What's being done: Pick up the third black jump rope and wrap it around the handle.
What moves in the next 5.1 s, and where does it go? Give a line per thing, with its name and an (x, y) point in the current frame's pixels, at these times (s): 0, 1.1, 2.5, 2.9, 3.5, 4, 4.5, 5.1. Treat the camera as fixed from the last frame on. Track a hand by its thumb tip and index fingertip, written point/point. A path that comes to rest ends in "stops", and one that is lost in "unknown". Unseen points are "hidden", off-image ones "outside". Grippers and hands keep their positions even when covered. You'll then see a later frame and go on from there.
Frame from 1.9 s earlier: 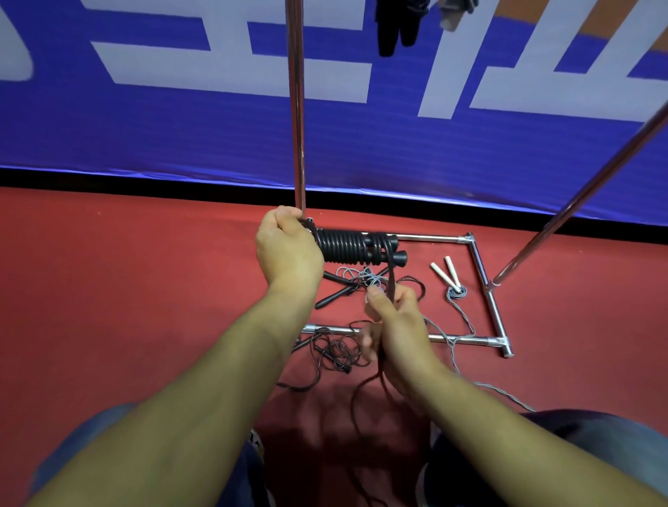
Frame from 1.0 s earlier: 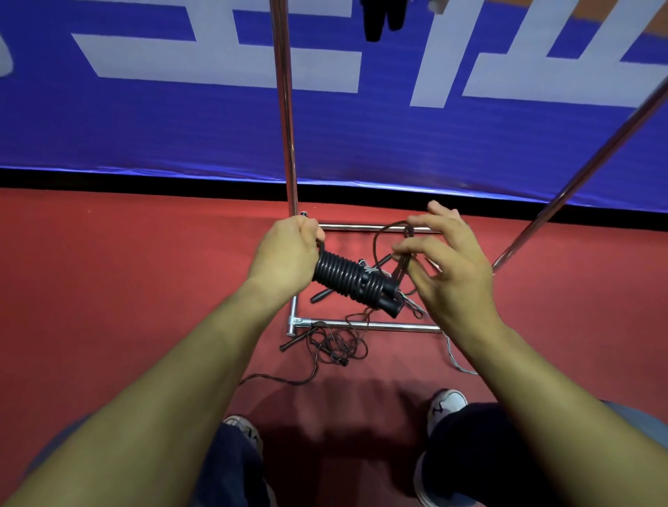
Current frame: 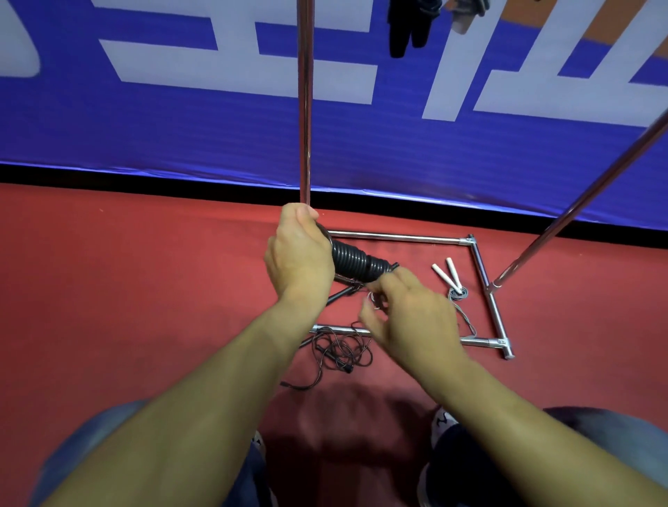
black jump rope: (352, 261) (364, 257) (358, 284) (353, 251) (353, 267) (368, 299) (342, 270) (328, 249)
left hand: (292, 209)/(311, 214) (298, 235)/(321, 239) (313, 226)/(327, 242) (283, 212)/(307, 219) (299, 215)/(319, 230) (331, 246)/(338, 272) (280, 221)/(299, 229) (254, 216)/(276, 219)
right hand: (371, 298)/(373, 293) (418, 238)/(378, 241) (413, 290)/(409, 290) (374, 292)/(384, 300) (379, 293)/(376, 287) (409, 269)/(411, 262) (377, 290)/(371, 274) (384, 291)/(362, 304)

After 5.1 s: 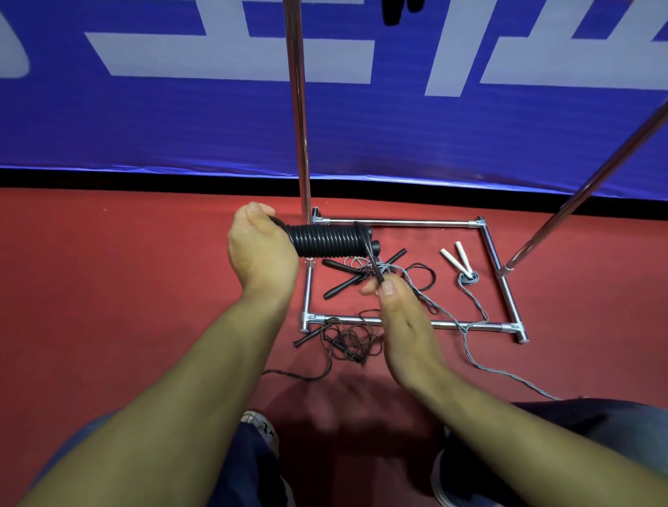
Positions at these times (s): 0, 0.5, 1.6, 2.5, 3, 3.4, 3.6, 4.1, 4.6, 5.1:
black jump rope: (326, 240) (337, 244) (350, 274) (333, 242) (349, 238) (330, 228) (343, 241) (381, 325) (391, 324) (375, 321)
left hand: (246, 209)/(270, 210) (256, 208)/(283, 216) (318, 216)/(326, 228) (258, 199)/(280, 207) (267, 197)/(295, 208) (245, 197)/(273, 200) (263, 192)/(291, 205) (362, 236)/(367, 265) (377, 247)/(358, 264) (364, 247)/(374, 263)
right hand: (386, 282)/(364, 297) (360, 287)/(340, 302) (353, 310)/(364, 302) (363, 292)/(344, 313) (356, 303)/(345, 317) (367, 299)/(340, 313) (324, 325)/(305, 319) (357, 309)/(353, 311) (393, 319)/(374, 314) (390, 291)/(382, 302)

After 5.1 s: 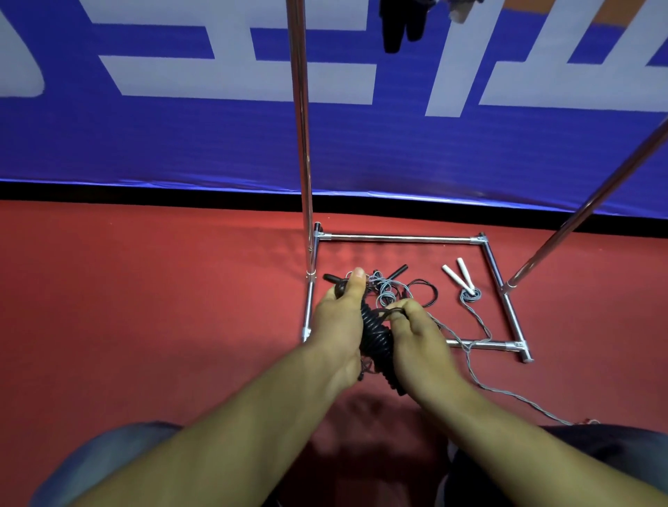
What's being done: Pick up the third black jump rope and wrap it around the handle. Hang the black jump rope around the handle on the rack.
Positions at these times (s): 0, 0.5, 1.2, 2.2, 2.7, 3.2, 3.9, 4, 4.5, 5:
black jump rope: (376, 340) (377, 352) (380, 361) (368, 345) (361, 352) (376, 274) hidden hidden hidden outside
left hand: (365, 265)/(374, 281) (391, 269)/(386, 292) (391, 269)/(397, 301) (387, 263)/(379, 283) (385, 272)/(382, 279) (383, 261)/(379, 250) outside unknown
right hand: (391, 310)/(383, 321) (392, 295)/(382, 277) (396, 285)/(387, 292) (377, 299)/(373, 292) (398, 272)/(392, 271) (403, 272)/(390, 287) unknown

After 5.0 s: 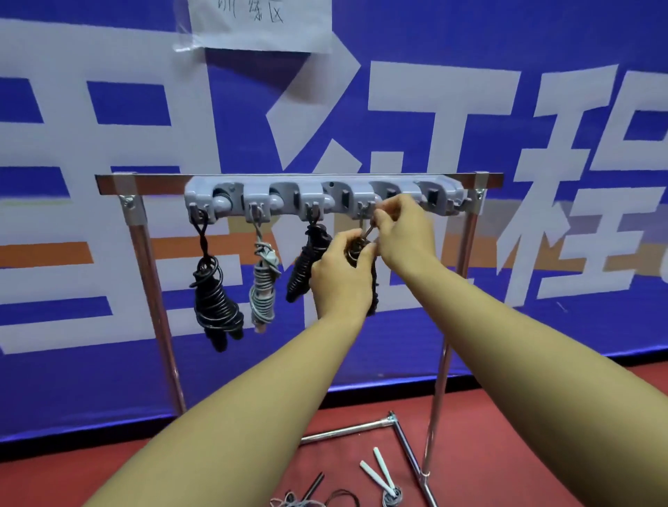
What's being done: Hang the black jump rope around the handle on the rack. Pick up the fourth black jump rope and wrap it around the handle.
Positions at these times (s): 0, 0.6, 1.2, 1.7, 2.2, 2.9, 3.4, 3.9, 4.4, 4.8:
left hand: (370, 243)/(362, 228) outside outside outside outside outside outside outside (147, 496)/outside outside
right hand: (380, 212)/(376, 211) outside outside outside outside outside outside outside outside outside

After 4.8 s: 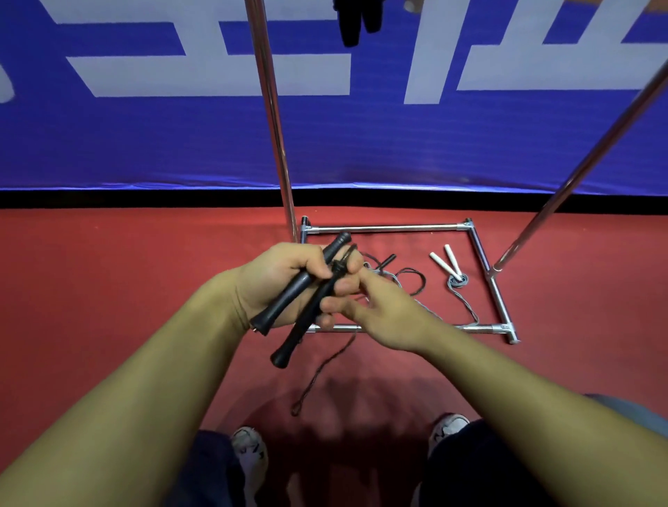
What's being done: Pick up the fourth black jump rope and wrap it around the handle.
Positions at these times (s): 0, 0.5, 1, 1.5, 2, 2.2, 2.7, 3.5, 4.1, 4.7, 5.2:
black jump rope: (307, 298) (322, 287) (340, 291) (310, 306) (205, 291) (173, 314) (364, 375) (382, 205) (216, 412) (326, 390) (306, 395)
left hand: (335, 278)/(358, 270) (349, 259)/(348, 269) (359, 294)/(347, 231) (351, 244)/(365, 256) (216, 174)/(222, 220) (211, 206)/(214, 249) (396, 204)/(387, 186) (253, 214)/(247, 235) (232, 254)/(236, 284) (310, 290)/(309, 300) (371, 327)/(371, 340)
right hand: (330, 301)/(327, 281) (404, 228)/(405, 234) (397, 231)/(389, 231) (418, 229)/(402, 217) (451, 258)/(450, 240) (484, 194)/(476, 196) (398, 181)/(394, 177) (539, 197)/(518, 187) (534, 287)/(546, 212) (464, 213)/(456, 216) (366, 348)/(340, 306)

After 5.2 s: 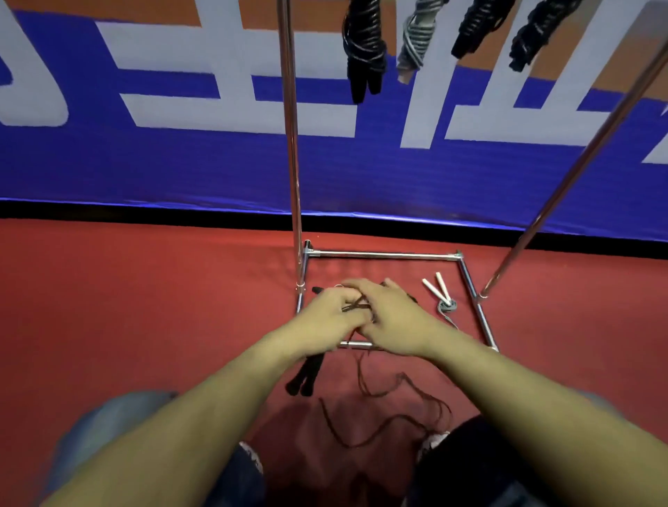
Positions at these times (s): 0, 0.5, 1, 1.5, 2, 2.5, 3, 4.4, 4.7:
black jump rope: (309, 370) (336, 307) (332, 340) (321, 321) (322, 303) (332, 277) (366, 266) (343, 321) (316, 288)
left hand: (366, 315)/(365, 321) (352, 299)/(361, 299) (374, 309)/(365, 315) (330, 310)/(330, 323) (303, 282)/(292, 290) (316, 258)/(333, 267) (353, 282)/(357, 269) (318, 268)/(337, 274) (290, 253)/(301, 251)
right hand: (361, 332)/(340, 299) (374, 269)/(384, 270) (369, 264)/(372, 265) (362, 293)/(350, 280) (341, 313)/(344, 321) (327, 268)/(309, 303) (370, 249)/(360, 254) (350, 290)/(347, 288) (331, 308)/(332, 305)

